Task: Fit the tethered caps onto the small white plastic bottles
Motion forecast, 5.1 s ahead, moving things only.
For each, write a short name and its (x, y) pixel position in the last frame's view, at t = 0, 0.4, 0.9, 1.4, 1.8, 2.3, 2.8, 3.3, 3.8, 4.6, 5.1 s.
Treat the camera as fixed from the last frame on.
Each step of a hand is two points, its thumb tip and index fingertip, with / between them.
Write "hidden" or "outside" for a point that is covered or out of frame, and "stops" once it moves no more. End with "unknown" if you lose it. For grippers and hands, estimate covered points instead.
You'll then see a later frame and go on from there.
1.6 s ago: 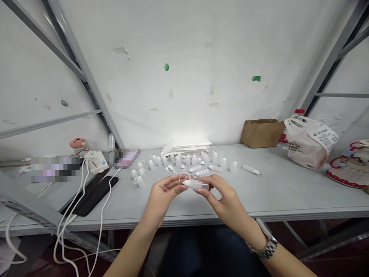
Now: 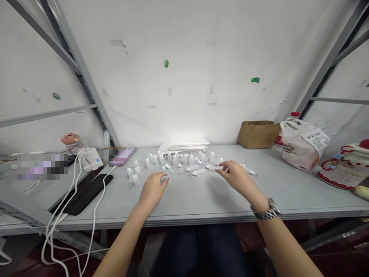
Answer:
small white plastic bottle with tethered cap: hidden hidden hidden hidden (197, 149) (202, 176) (198, 180) (187, 185) (190, 182) (189, 188) (188, 189)
left hand: (167, 177)/(169, 175) (167, 176)/(168, 175) (164, 175)/(166, 174) (163, 174)/(165, 173) (162, 175)/(163, 173) (166, 181)/(168, 178) (169, 182)/(170, 181) (180, 182)/(182, 178) (183, 183)/(184, 176) (181, 178)/(181, 173) (181, 181)/(182, 176)
right hand: (218, 168)/(218, 166) (198, 151)/(195, 150) (189, 151)/(189, 150) unknown

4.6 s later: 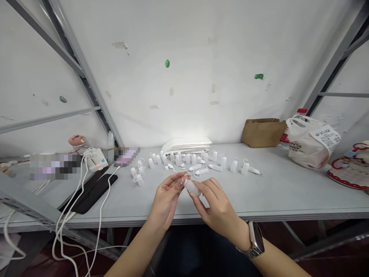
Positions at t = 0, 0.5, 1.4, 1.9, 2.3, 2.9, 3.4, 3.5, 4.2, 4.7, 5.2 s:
right hand: (196, 196)/(189, 184) (191, 194)/(190, 203) (191, 189)/(191, 202) (189, 191)/(186, 183) (192, 186)/(194, 202) (192, 185)/(190, 195) (187, 198)/(183, 186) (187, 201)/(183, 185) (198, 177)/(194, 191) (192, 192)/(189, 183) (192, 197)/(189, 186)

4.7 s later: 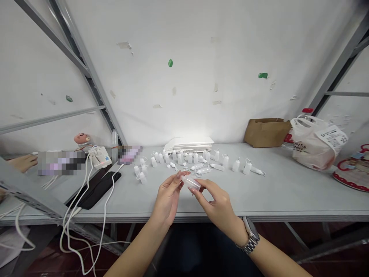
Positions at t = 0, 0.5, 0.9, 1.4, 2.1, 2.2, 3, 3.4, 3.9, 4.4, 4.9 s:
left hand: (180, 173)/(184, 173) (183, 176)/(186, 175) (186, 175)/(189, 175) (184, 175)/(189, 175) (188, 177)/(193, 180) (187, 177)/(192, 180) (187, 178)/(194, 177) (188, 178)/(192, 176) (183, 173)/(191, 173) (183, 175)/(189, 177) (185, 177)/(192, 179)
right hand: (194, 190)/(191, 182) (194, 196)/(191, 184) (188, 191)/(189, 202) (189, 189)/(186, 193) (191, 189)/(199, 205) (193, 188)/(199, 203) (194, 193)/(189, 183) (190, 189)/(189, 193) (188, 190)/(188, 184) (192, 195)/(189, 185) (192, 189)/(191, 197)

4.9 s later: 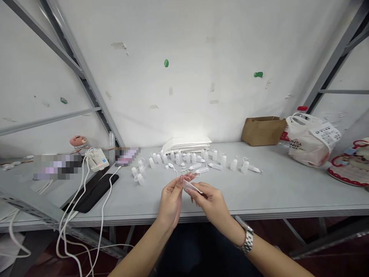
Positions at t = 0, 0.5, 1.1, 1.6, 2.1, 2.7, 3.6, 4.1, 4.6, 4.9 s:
left hand: (182, 177)/(190, 179) (169, 170)/(189, 168) (177, 173)/(186, 170) (184, 181)/(187, 176) (185, 181)/(192, 181) (180, 177)/(187, 175) (181, 176)/(191, 180) (180, 178)/(189, 180) (183, 178)/(191, 174) (179, 175)/(190, 182)
right hand: (190, 189)/(189, 197) (193, 183)/(186, 194) (195, 181)/(190, 190) (195, 193)/(193, 182) (195, 199)/(189, 192) (187, 195)/(185, 185) (194, 183)/(194, 198) (189, 198)/(185, 186) (193, 194)/(188, 183) (190, 194)/(186, 196)

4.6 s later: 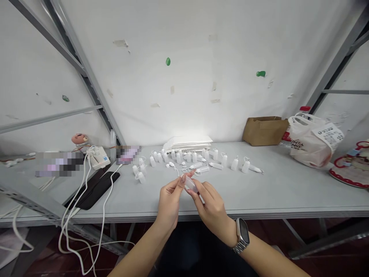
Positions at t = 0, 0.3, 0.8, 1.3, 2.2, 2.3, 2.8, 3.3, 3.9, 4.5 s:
left hand: (184, 176)/(192, 173) (180, 173)/(191, 181) (185, 178)/(193, 180) (188, 178)/(197, 184) (180, 174)/(190, 173) (183, 177)/(190, 174) (178, 186)/(186, 192) (178, 187)/(187, 192) (184, 184)/(188, 171) (182, 178)/(188, 179)
right hand: (193, 193)/(188, 182) (191, 192)/(187, 194) (192, 192)/(187, 196) (192, 190)/(192, 203) (191, 194)/(189, 186) (194, 193)/(192, 183) (197, 191)/(196, 181) (194, 185)/(194, 191) (197, 185)/(198, 195) (195, 197)/(193, 186)

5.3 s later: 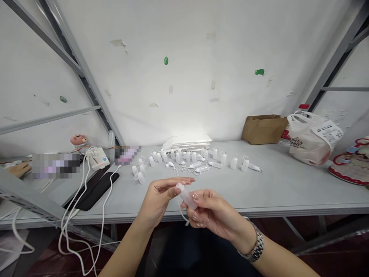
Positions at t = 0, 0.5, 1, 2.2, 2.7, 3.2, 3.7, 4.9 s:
small white plastic bottle with tethered cap: (187, 197) (191, 189) (191, 188) (187, 188) (187, 186) (193, 189) (209, 164) (189, 182)
left hand: (183, 185)/(186, 184) (188, 183)/(192, 181) (185, 180)/(191, 178) (179, 175)/(189, 176) (180, 177)/(188, 175) (175, 182)/(185, 176) (166, 168)/(167, 164) (174, 171)/(176, 172)
right hand: (192, 193)/(185, 208) (194, 193)/(190, 188) (192, 195)/(188, 186) (187, 198)/(187, 188) (189, 191)/(184, 193) (198, 197)/(195, 185) (210, 171)/(209, 167) (192, 190)/(191, 183)

